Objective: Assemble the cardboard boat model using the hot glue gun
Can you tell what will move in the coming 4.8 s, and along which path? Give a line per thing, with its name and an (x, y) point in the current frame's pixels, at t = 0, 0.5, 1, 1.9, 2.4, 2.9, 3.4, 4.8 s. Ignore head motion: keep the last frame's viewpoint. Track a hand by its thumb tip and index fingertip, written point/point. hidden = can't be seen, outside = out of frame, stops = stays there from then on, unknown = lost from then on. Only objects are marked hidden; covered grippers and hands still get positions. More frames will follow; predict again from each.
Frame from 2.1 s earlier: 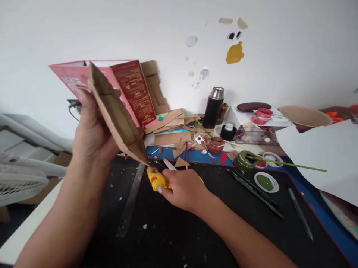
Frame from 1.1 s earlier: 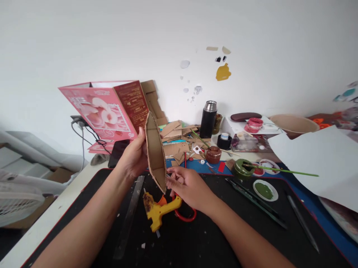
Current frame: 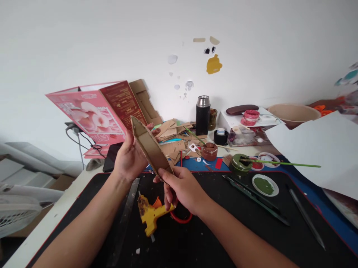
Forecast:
cardboard boat model: (152, 150) (151, 151) (152, 151) (162, 143) (165, 147) (163, 147) (158, 152) (162, 147)
left hand: (130, 123)/(149, 125) (132, 126)/(128, 133) unknown
right hand: (157, 167)/(156, 182) (156, 169)/(156, 182) (155, 170)/(157, 183) (163, 161)/(164, 174) (163, 161)/(164, 173) (161, 164)/(164, 175) (158, 168)/(160, 180) (161, 164)/(162, 177)

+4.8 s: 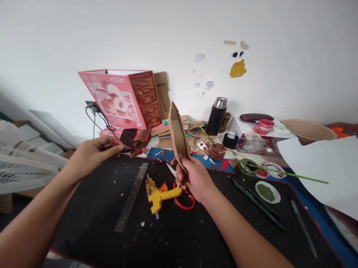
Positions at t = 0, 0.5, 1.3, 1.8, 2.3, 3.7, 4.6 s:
cardboard boat model: (179, 137) (178, 137) (177, 138) (175, 139) (171, 142) (171, 151) (182, 150)
right hand: (177, 152)/(174, 164) (176, 152)/(173, 164) (175, 152)/(172, 165) (173, 154)/(170, 168) (169, 158)/(166, 171) (171, 157)/(171, 165) (179, 150)/(179, 161)

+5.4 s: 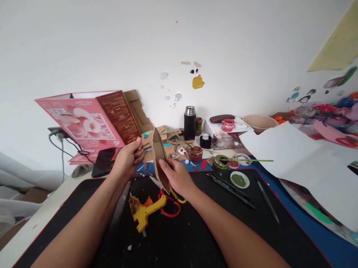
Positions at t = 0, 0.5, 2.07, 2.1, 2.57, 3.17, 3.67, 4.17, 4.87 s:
cardboard boat model: (160, 159) (159, 160) (162, 162) (162, 162) (162, 161) (154, 148) (147, 149) (153, 163) (157, 168)
right hand: (159, 161)/(159, 171) (157, 163)/(161, 175) (163, 156)/(165, 163) (163, 156)/(165, 163) (164, 156)/(165, 163) (162, 156)/(162, 163) (159, 159)/(160, 167) (157, 161)/(160, 167) (167, 149)/(169, 161)

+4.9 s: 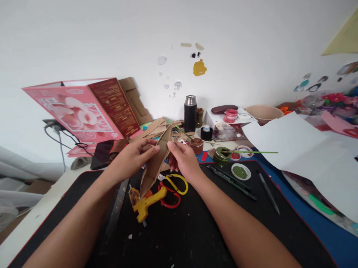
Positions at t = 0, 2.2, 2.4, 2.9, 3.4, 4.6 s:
cardboard boat model: (156, 160) (159, 151) (138, 139) (142, 139) (150, 142) (110, 127)
left hand: (162, 148)/(160, 147) (161, 151)/(159, 153) (151, 142)/(150, 138) (152, 141)/(152, 137) (133, 125)/(143, 130) (86, 119)/(88, 131)
right hand: (166, 140)/(168, 153) (158, 150)/(163, 157) (159, 149)/(161, 157) (150, 162)/(156, 161) (156, 161)/(164, 161) (164, 148)/(169, 164)

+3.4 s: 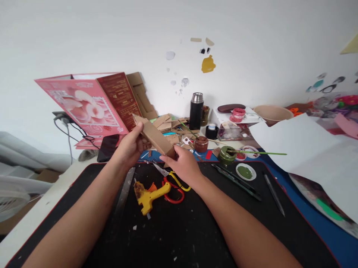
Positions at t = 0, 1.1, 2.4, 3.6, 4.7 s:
cardboard boat model: (156, 138) (118, 121) (85, 115) hidden (182, 157)
yellow hot glue gun: (148, 197) (148, 197) (148, 197) (148, 197) (163, 190)
clear plastic ruler: (123, 201) (123, 201) (123, 201) (168, 167) (193, 186)
left hand: (140, 120)/(150, 125) (95, 112)/(96, 124) (57, 106)/(63, 110) unknown
right hand: (161, 156)/(169, 157) (170, 144)/(174, 160) (123, 203)/(119, 197) (165, 150)/(171, 163) (187, 147)/(181, 153)

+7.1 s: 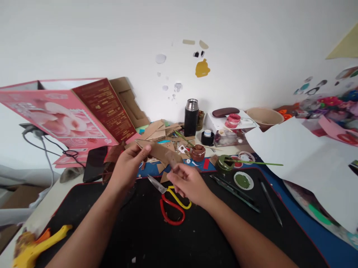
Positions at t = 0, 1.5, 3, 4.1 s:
cardboard boat model: (159, 153) (145, 150) (165, 156) (160, 164)
clear plastic ruler: (166, 155) (159, 153) (187, 158) (185, 155)
left hand: (150, 145)/(150, 151) (136, 144)/(135, 142) (166, 158)/(161, 153) (157, 158)/(153, 149)
right hand: (165, 173)/(172, 178) (179, 157)/(181, 169) (181, 158)/(179, 168) (194, 149)/(189, 161)

